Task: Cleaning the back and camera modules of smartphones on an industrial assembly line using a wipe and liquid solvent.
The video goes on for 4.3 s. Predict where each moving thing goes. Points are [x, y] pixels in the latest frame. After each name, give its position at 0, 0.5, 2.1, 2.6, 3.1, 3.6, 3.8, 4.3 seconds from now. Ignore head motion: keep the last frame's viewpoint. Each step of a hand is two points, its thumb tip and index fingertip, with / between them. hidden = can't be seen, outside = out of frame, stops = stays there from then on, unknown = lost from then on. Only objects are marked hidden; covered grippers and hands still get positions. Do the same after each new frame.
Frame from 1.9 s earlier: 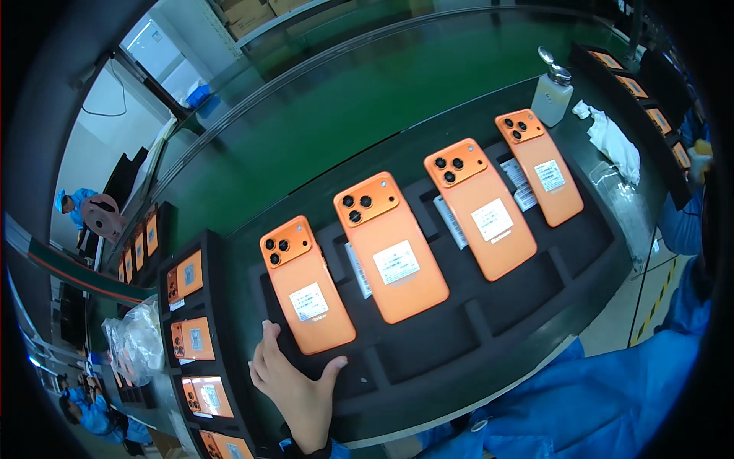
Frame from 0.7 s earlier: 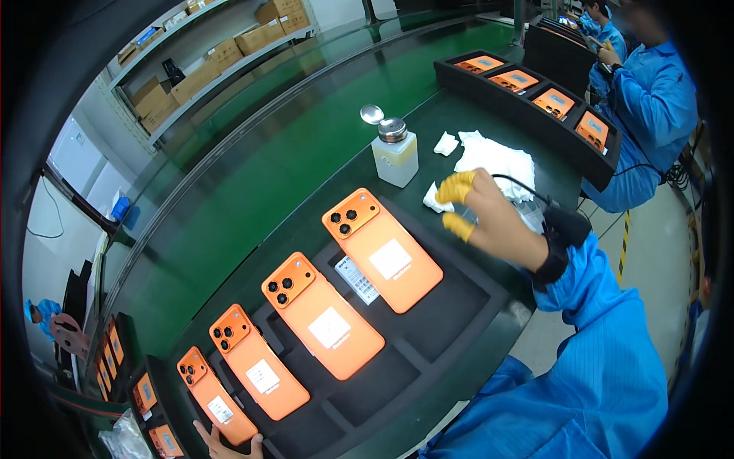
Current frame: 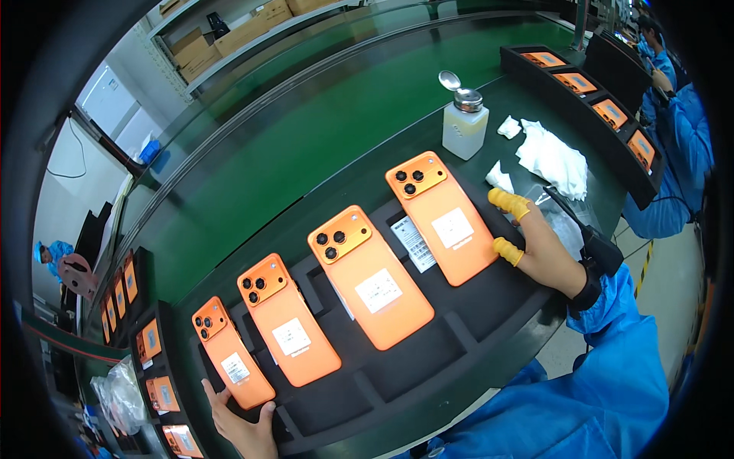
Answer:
black foam tray of four orange phones: [350, 319] [349, 318] [336, 341] [326, 348] [337, 335] [331, 329] stops
small white wipe: [508, 127] [508, 127] [508, 127] [508, 127] [508, 127] [508, 127] [506, 130] [499, 102]
left hand: [269, 403]/[207, 384] [229, 404]/[210, 399] [213, 423]/[196, 405] [211, 423]/[197, 405] [206, 417]/[195, 399] [214, 417]/[198, 401] [213, 411]/[197, 394] [214, 417]/[194, 399]

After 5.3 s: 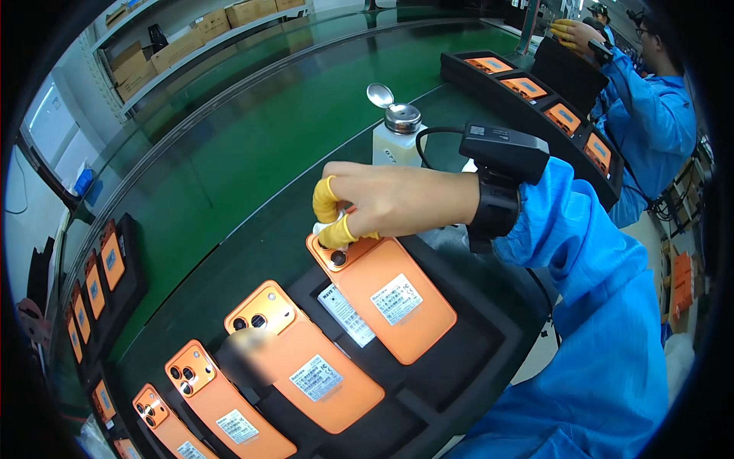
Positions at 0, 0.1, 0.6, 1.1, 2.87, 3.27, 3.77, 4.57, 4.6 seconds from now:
black foam tray of four orange phones: [292, 396] [292, 397] [292, 399] [291, 401] hidden [282, 398] [289, 390] [281, 415] [281, 414]
small white wipe: [325, 229] [325, 235] [308, 227] [327, 248] [329, 160] [429, 146] [445, 159] [449, 175] [452, 170]
right hand: [352, 232]/[325, 239] [353, 244]/[337, 243] [325, 233]/[306, 228] [341, 244]/[334, 227] [332, 169]/[328, 156] [432, 144]/[419, 130] [452, 153]/[431, 151] [464, 169]/[442, 162] [466, 169]/[445, 162]

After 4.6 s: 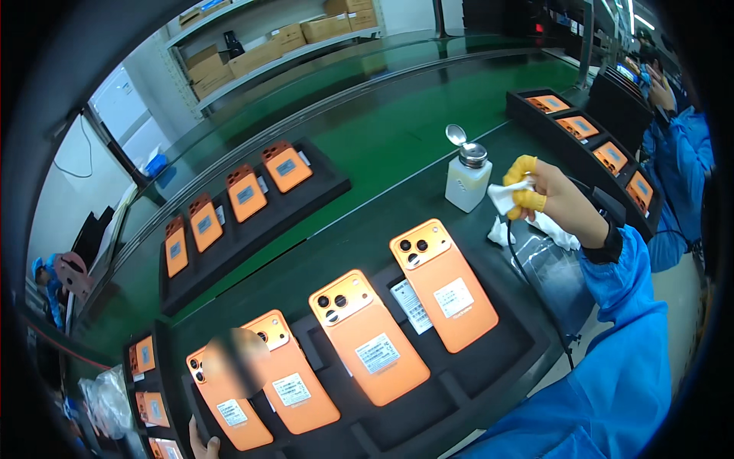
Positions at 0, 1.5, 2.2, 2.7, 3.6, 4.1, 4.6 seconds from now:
black foam tray of four orange phones: [341, 374] [354, 382] stops
small white wipe: [506, 196] [497, 189] [457, 157] [458, 157] [408, 270] [415, 264] [387, 267]
left hand: [217, 438]/[197, 415] [208, 442]/[189, 420] [204, 449]/[184, 426] [198, 454]/[180, 433] [448, 380]/[407, 341] [455, 383]/[407, 345] [469, 389]/[420, 349]
right hand: [517, 196]/[501, 189] [494, 195]/[485, 173] [464, 164]/[456, 147] [474, 167]/[461, 154] [418, 268]/[401, 265] [423, 271]/[411, 263] [398, 267]/[381, 261]

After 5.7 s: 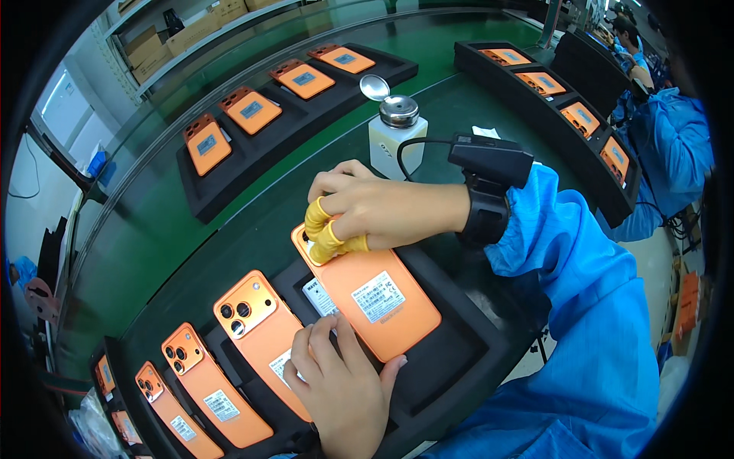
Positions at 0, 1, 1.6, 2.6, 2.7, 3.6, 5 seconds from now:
black foam tray of four orange phones: [271, 376] [271, 376] [271, 376] [271, 376] [271, 376] [300, 386] [289, 394]
small white wipe: [312, 247] [337, 238] [338, 247] [450, 177] [449, 175] [453, 225] [484, 223]
left hand: [397, 366]/[341, 328] [402, 369]/[350, 331] [409, 370]/[353, 335] [424, 376]/[367, 337] [423, 405]/[370, 368] [194, 457]/[179, 446] [164, 456]/[166, 443]
right hand: [344, 245]/[327, 247] [352, 232]/[338, 233] [366, 254]/[355, 250] [454, 170]/[440, 160] [455, 166]/[441, 158] [459, 219]/[445, 215] [492, 216]/[473, 209]

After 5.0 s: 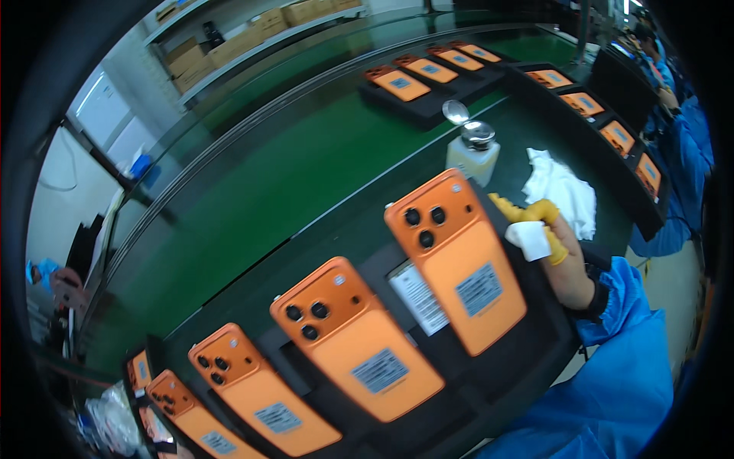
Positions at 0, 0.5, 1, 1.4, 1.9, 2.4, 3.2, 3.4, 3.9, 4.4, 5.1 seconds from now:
black foam tray of four orange phones: [333, 390] [326, 394] [327, 397] [319, 406] [325, 409] [328, 408] [328, 409] [327, 411] [319, 404] [361, 383] [360, 390]
small white wipe: [528, 239] [528, 233] [526, 231] [529, 222] [524, 218] [529, 209] [520, 206] [520, 208] [486, 220] [284, 363] [257, 377]
left hand: [182, 440]/[187, 428] [182, 440]/[189, 424] [182, 446]/[188, 426] [182, 451]/[192, 430] [194, 457]/[198, 441] [194, 455]/[199, 434] outside/[199, 439] outside/[200, 440] [202, 455]/[208, 439] [217, 449]/[218, 439] [212, 448]/[218, 440]
right hand: [535, 232]/[519, 226] [538, 223]/[522, 222] [525, 225]/[515, 219] [535, 214]/[517, 200] [531, 212]/[515, 200] [531, 198]/[513, 185] [528, 201]/[509, 187] [528, 202]/[508, 190] [492, 216]/[479, 199] [301, 372]/[267, 359] [271, 389]/[259, 383]

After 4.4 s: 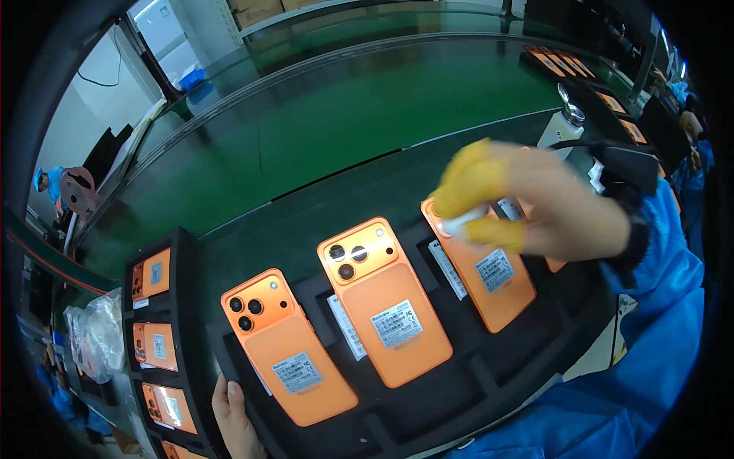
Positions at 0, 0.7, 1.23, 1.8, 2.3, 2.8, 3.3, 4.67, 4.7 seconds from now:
black foam tray of four orange phones: [447, 310] [449, 316] [453, 309] [457, 306] [451, 307] [452, 309] [451, 308] [432, 320] [432, 319]
small white wipe: [461, 224] [351, 277] [363, 204] [276, 241] [310, 229] [337, 219] hidden [245, 266] [241, 274]
left hand: [236, 385]/[234, 373] [228, 384]/[232, 375] [239, 384]/[239, 372] [230, 378]/[236, 364] [241, 385]/[242, 374] [242, 384]/[241, 372] [241, 383]/[240, 369] [245, 377]/[254, 365] [245, 377]/[255, 364]
right hand: [468, 241]/[450, 212] [365, 295]/[352, 286] [364, 197]/[347, 174] [295, 242]/[275, 231] [355, 263]/[332, 259] [342, 222]/[332, 214] [317, 260]/[302, 259] [253, 265]/[239, 266] [247, 270]/[232, 268]

